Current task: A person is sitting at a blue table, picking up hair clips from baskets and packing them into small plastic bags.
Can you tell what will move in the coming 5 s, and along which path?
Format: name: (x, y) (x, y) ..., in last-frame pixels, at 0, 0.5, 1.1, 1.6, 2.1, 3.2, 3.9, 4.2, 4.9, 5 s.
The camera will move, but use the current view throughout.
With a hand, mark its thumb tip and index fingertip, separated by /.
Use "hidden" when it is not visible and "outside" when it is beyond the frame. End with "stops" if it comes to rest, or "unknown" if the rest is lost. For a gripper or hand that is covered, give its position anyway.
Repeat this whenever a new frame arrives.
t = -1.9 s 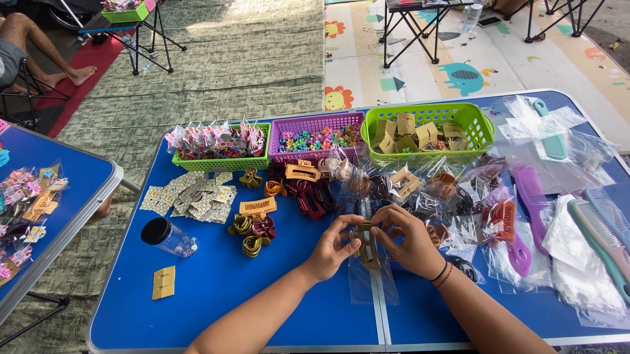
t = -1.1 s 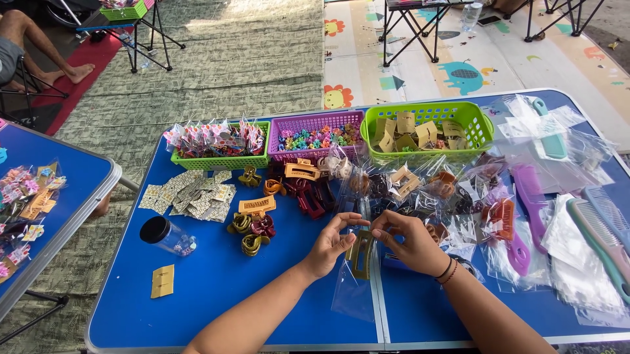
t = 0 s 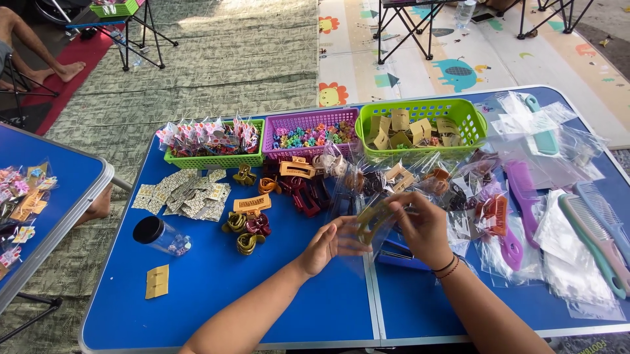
olive rectangular hair claw clip: (375, 218) (378, 217) (369, 233) (371, 238) (368, 246) (376, 208) (374, 204) (373, 207) (359, 216) (358, 216)
small clear plastic bag: (369, 228) (371, 225) (366, 239) (365, 245) (363, 251) (368, 210) (368, 202) (367, 204) (361, 211) (361, 211)
left hand: (333, 223)/(362, 219) (361, 239)/(363, 220) (353, 233)/(363, 224) (354, 236)/(365, 226) (356, 237)/(365, 230) (345, 223)/(351, 209) (342, 218)/(344, 217) (345, 220)/(345, 213) (350, 226)/(348, 211) (350, 227)/(348, 212)
right hand: (391, 201)/(389, 206) (399, 201)/(397, 204) (385, 212)/(387, 215) (385, 216)/(390, 221) (380, 227)/(386, 229) (395, 202)/(398, 206) (396, 201)/(398, 204) (394, 202)/(398, 206) (382, 214)/(387, 221) (382, 213)/(388, 222)

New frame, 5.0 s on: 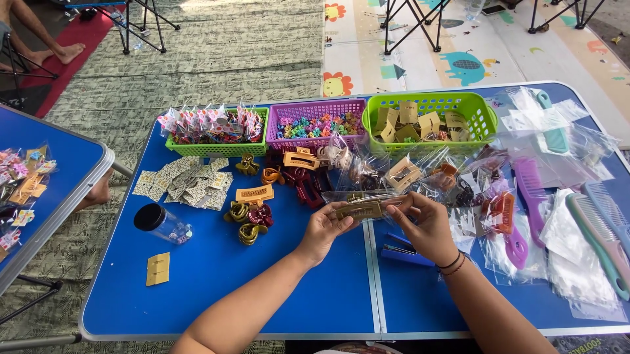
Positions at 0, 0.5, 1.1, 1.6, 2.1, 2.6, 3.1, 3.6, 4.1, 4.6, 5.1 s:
olive rectangular hair claw clip: (359, 209) (361, 217) (358, 217) (366, 225) (369, 223) (444, 195) (451, 182) (408, 174) stops
small clear plastic bag: (362, 205) (362, 213) (362, 213) (363, 223) (364, 222) (437, 195) (446, 182) (412, 170) stops
left hand: (351, 220)/(349, 205) (358, 229)/(356, 214) (360, 231)/(356, 213) (366, 241)/(362, 219) (362, 236)/(361, 214) (341, 210)/(348, 208) (343, 215)/(345, 210) (342, 212)/(346, 210) (346, 216)/(348, 207) stops
right hand: (384, 207)/(390, 216) (391, 210)/(396, 221) (373, 216)/(372, 198) (380, 212)/(374, 212) (374, 210)/(375, 204) (457, 175)/(460, 162) (463, 172)/(494, 157) (432, 175)/(452, 154) (410, 198)/(409, 167) (580, 187)/(595, 175) (555, 230)/(569, 230)

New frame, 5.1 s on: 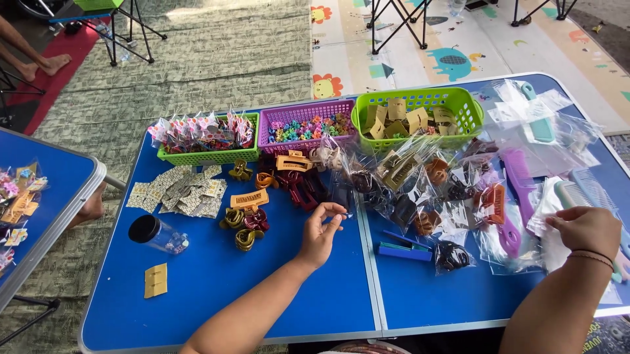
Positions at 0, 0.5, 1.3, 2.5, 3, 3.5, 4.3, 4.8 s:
small clear plastic bag: (547, 218) (544, 207) (363, 200) (348, 241) (350, 247) (351, 251) (367, 268) (362, 267)
left hand: (341, 218)/(344, 211) (339, 218)/(343, 211) (331, 225)/(361, 209) (348, 222)/(349, 221) (353, 221)/(358, 219) (353, 224)/(361, 219) (348, 226)/(348, 242) (350, 227)/(352, 243)
right hand: (549, 221)/(564, 221) (532, 216)/(554, 226) (383, 208)/(376, 211) (364, 220)/(359, 212) (371, 218)/(366, 210) (371, 219)/(368, 212) (367, 230)/(367, 234) (363, 234)/(362, 237)

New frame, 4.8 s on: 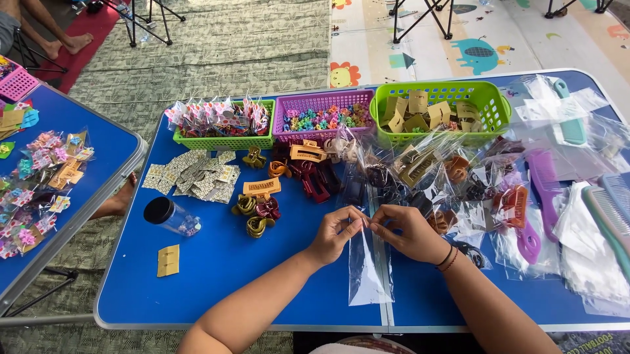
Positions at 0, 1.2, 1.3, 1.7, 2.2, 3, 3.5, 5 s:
small clear plastic bag: (370, 261) (368, 255) (366, 256) (368, 257) (360, 256) (360, 252) (356, 261) (362, 259)
maroon hair claw clip: hidden hidden hidden hidden hidden hidden (308, 182) (374, 211)
left hand: (360, 220)/(361, 235) (358, 213)/(360, 220) (358, 212)/(360, 218) (356, 213)/(360, 219) (353, 211)/(357, 216) (358, 211)/(358, 217) (356, 215)/(358, 218) (362, 218)/(364, 226)
right hand: (373, 227)/(372, 230) (374, 223)/(372, 223) (375, 223)/(371, 223) (376, 217)/(374, 218) (374, 222)/(370, 218) (375, 220)/(370, 217) (313, 199)/(313, 193) (388, 197)/(381, 198)

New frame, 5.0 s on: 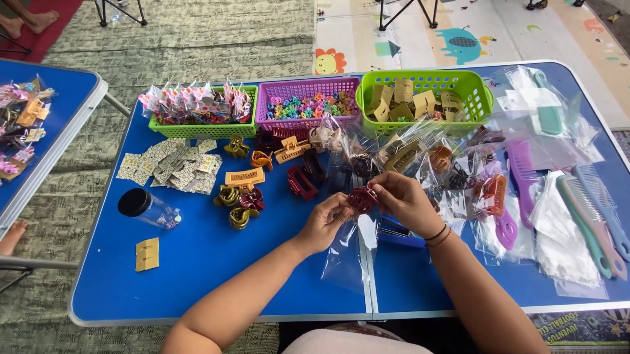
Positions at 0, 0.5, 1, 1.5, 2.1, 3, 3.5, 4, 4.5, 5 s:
small clear plastic bag: (349, 248) (347, 251) (347, 251) (342, 249) (346, 247) (345, 238) (357, 192) (357, 204) (349, 206) (345, 205)
maroon hair claw clip: (361, 200) (366, 205) (363, 222) (355, 220) (354, 222) (350, 232) (349, 191) (343, 202) (334, 203) (329, 203)
left hand: (349, 208)/(352, 215) (352, 210)/(352, 215) (354, 213)/(354, 205) (347, 202)/(356, 195) (344, 202)/(348, 209) (333, 194)/(353, 190) (334, 197)/(348, 187) (342, 205)/(350, 195) stops
right hand: (375, 186)/(369, 187) (381, 193)/(375, 195) (373, 206)/(366, 212) (366, 199)/(363, 211) (358, 213)/(360, 209) (371, 205)/(371, 218) (373, 211)/(380, 206) (371, 225)/(362, 221) (365, 237)/(353, 224) (364, 239)/(349, 218)

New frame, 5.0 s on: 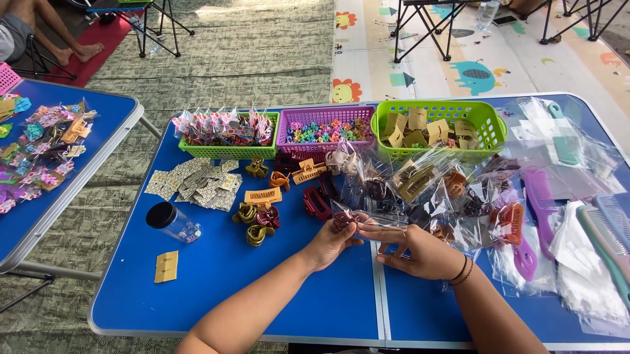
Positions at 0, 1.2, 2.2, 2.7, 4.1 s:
small clear plastic bag: (358, 224) (372, 234) (361, 238) (365, 236) (459, 206)
maroon hair claw clip: (343, 221) (372, 241) (363, 241) (367, 241) (461, 209)
left hand: (357, 223)/(366, 214) (365, 230)/(366, 222) (354, 221)/(355, 225) (351, 218)/(353, 226) (357, 225)/(365, 233)
right hand: (377, 259)/(362, 237) (374, 232)/(376, 227) (392, 343)/(393, 344) (371, 222)/(371, 228) (452, 198)/(458, 193)

